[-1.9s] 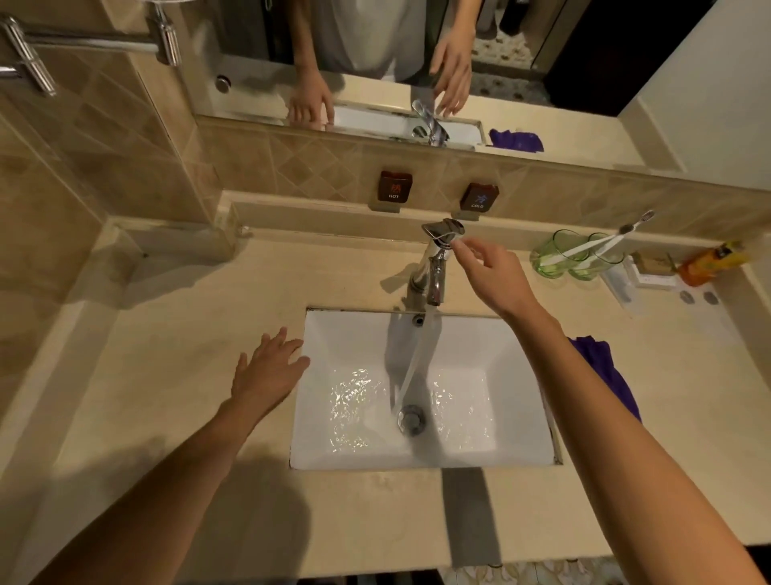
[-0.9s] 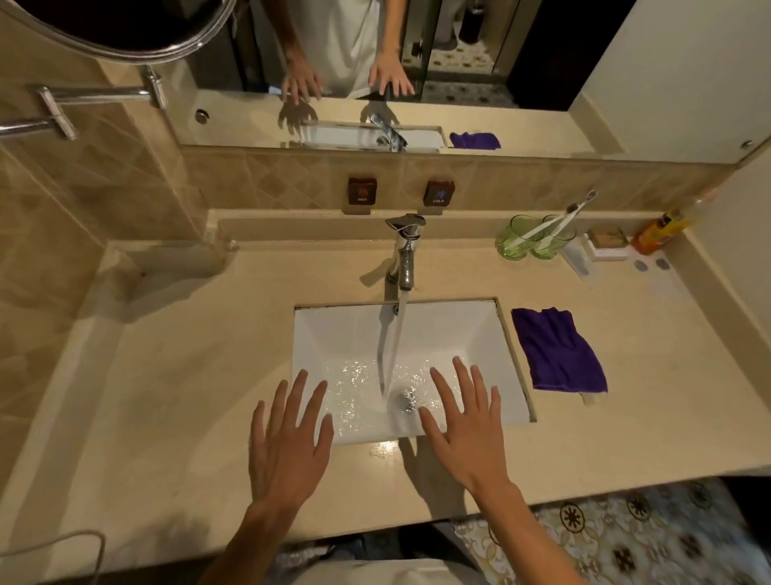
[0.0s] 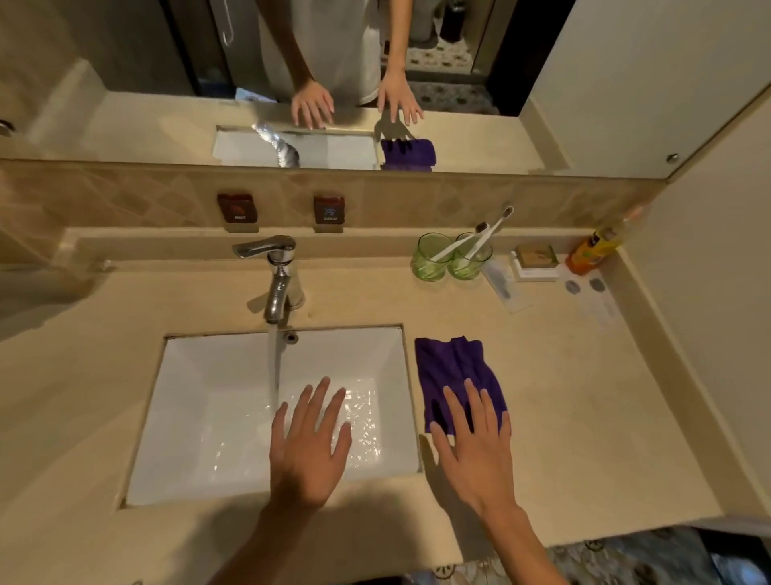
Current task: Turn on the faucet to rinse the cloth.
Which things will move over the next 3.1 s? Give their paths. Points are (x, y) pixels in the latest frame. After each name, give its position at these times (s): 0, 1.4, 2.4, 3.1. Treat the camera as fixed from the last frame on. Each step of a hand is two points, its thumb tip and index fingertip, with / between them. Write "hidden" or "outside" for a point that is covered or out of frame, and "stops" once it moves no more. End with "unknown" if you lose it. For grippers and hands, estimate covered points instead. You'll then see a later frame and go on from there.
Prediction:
purple cloth: (458, 376) (452, 387) (257, 394) (277, 399)
left hand: (345, 424)/(338, 393) (418, 371)/(415, 382) (248, 370)/(280, 380) (272, 376)/(285, 380)
right hand: (441, 424)/(450, 389) (469, 367)/(478, 375) (270, 369)/(258, 367) (286, 358)/(294, 376)

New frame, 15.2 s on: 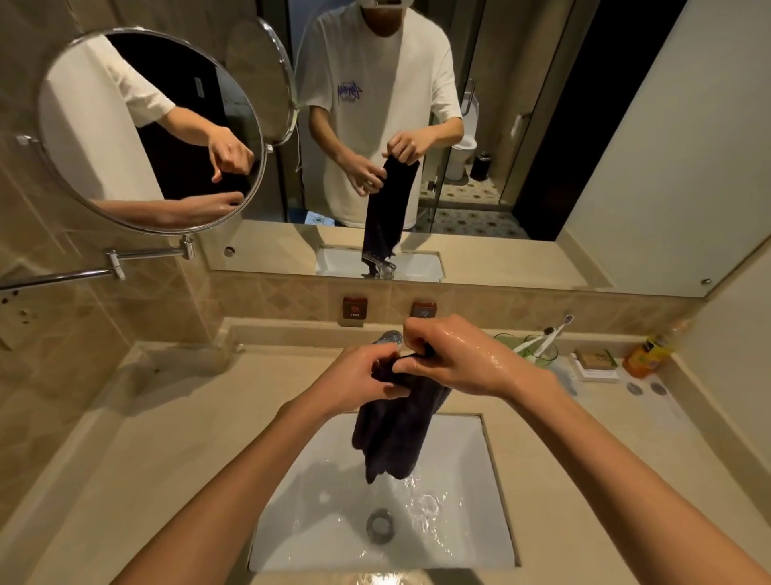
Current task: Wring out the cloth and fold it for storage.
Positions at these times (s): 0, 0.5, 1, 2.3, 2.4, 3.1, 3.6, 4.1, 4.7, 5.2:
purple cloth: (396, 422) (419, 425) (415, 406) (435, 392) (434, 381) (424, 365) (424, 337) (420, 314) (417, 328) (442, 329)
left hand: (408, 389)/(412, 371) (364, 419)/(353, 415) (333, 369)/(346, 375) (339, 335)/(323, 342) (347, 309)/(326, 322) (397, 269)/(394, 266) (420, 250)/(409, 257) (418, 173)/(433, 181) (433, 380)/(436, 356) (402, 412)/(406, 394)
right hand: (393, 362)/(420, 354) (440, 359)/(428, 331) (500, 354)/(500, 353) (530, 323)/(533, 329) (536, 317)/(539, 325) (446, 306)/(506, 308) (463, 237)/(465, 279) (410, 246)/(431, 232) (421, 187)/(441, 204) (497, 209)/(505, 216)

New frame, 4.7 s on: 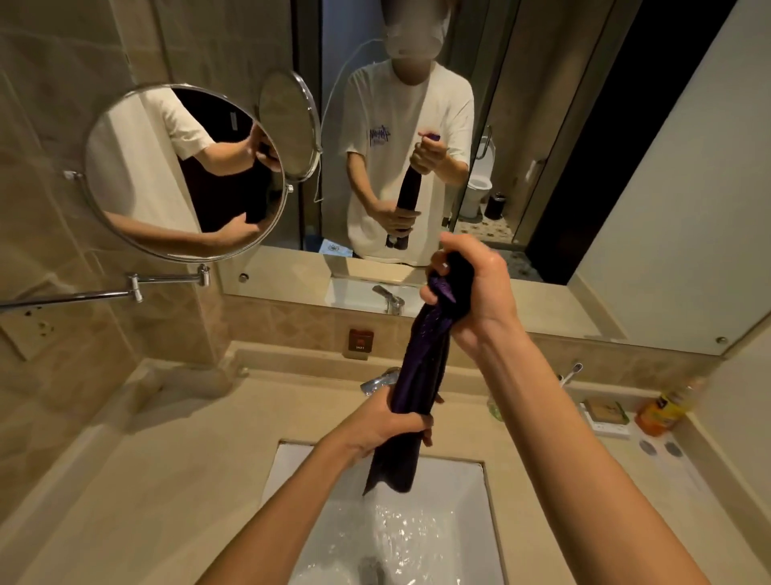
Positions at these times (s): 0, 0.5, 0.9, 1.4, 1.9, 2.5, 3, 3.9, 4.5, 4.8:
purple cloth: (419, 372) (445, 372) (410, 461) (392, 444) (416, 403) (388, 424) (396, 436) (390, 391) (401, 393) (429, 396)
left hand: (433, 425)/(438, 400) (400, 455)/(405, 436) (392, 407)/(438, 436) (421, 433)/(424, 434) unknown
right hand: (431, 236)/(449, 253) (505, 258)/(513, 267) (384, 408)/(393, 422) (437, 486)/(441, 419) (445, 345)/(439, 331) (412, 438)/(415, 426) (393, 485)/(397, 463) (408, 378)/(380, 380) (417, 410)/(401, 372) (407, 360)/(396, 329)

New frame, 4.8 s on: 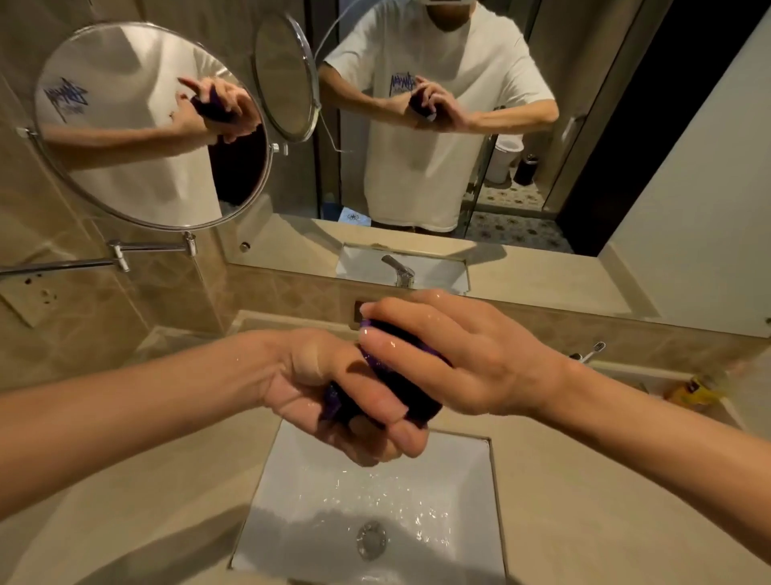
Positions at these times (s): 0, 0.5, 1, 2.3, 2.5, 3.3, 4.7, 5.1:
purple cloth: (398, 386) (373, 432) (374, 450) (363, 477) (366, 475) (386, 399) (512, 337) (514, 384)
left hand: (403, 427)/(425, 419) (368, 448)/(371, 438) (384, 477)/(377, 464) (383, 477)/(378, 464) (376, 479)/(368, 474) (390, 391)/(378, 376) (408, 362)/(429, 358) (405, 248)/(407, 278)
right hand: (383, 342)/(361, 308) (420, 450)/(398, 418) (401, 452)/(396, 446) (404, 412)/(386, 409) (393, 426)/(380, 425) (399, 367)/(399, 361) (685, 97)/(690, 102) outside

